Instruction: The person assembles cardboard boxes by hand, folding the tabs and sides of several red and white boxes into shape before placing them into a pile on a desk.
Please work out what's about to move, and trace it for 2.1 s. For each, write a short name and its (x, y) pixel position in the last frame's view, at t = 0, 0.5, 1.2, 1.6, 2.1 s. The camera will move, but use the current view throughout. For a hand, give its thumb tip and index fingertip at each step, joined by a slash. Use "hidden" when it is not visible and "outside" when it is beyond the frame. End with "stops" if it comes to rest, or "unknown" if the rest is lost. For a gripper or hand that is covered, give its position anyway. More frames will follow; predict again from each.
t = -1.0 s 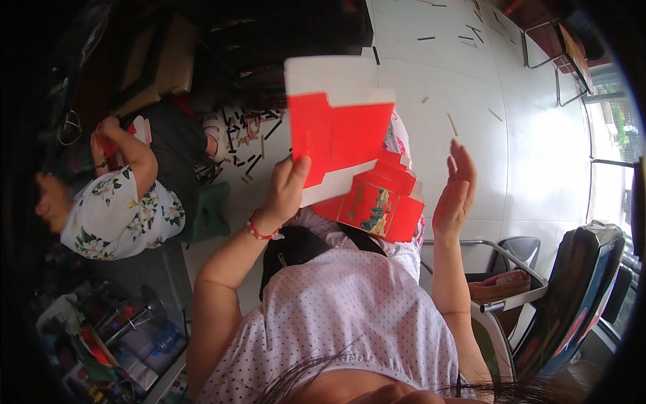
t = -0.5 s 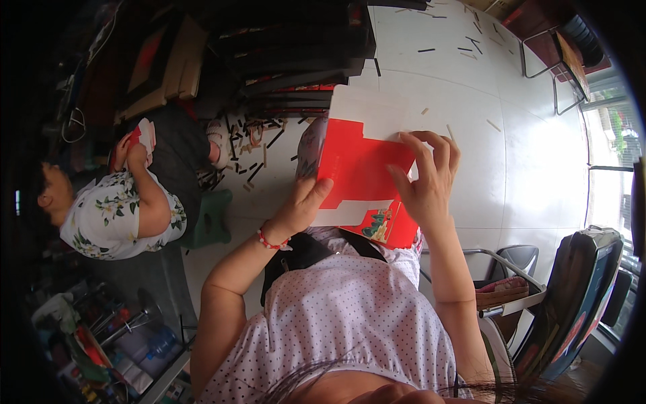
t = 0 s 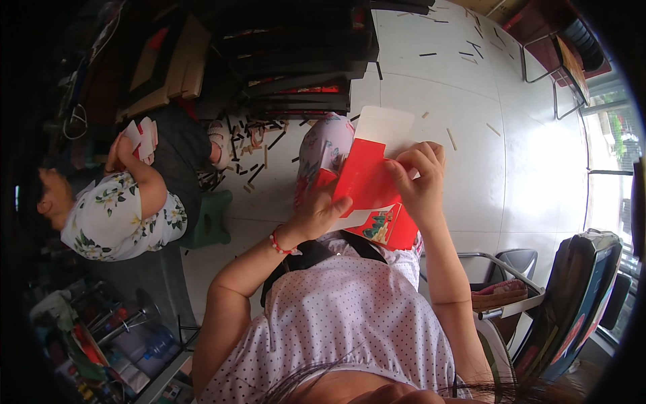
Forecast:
red and white cardboard box: (367, 170) (357, 199) (365, 189) (367, 193) (365, 185)
left hand: (351, 199)/(358, 171) (343, 223)/(381, 178) (376, 228)/(345, 146) (357, 201)/(347, 160) (355, 193)/(353, 169)
right hand: (386, 165)/(398, 160) (372, 178)/(378, 176) (351, 227)/(405, 154) (373, 206)/(418, 145) (379, 186)/(431, 142)

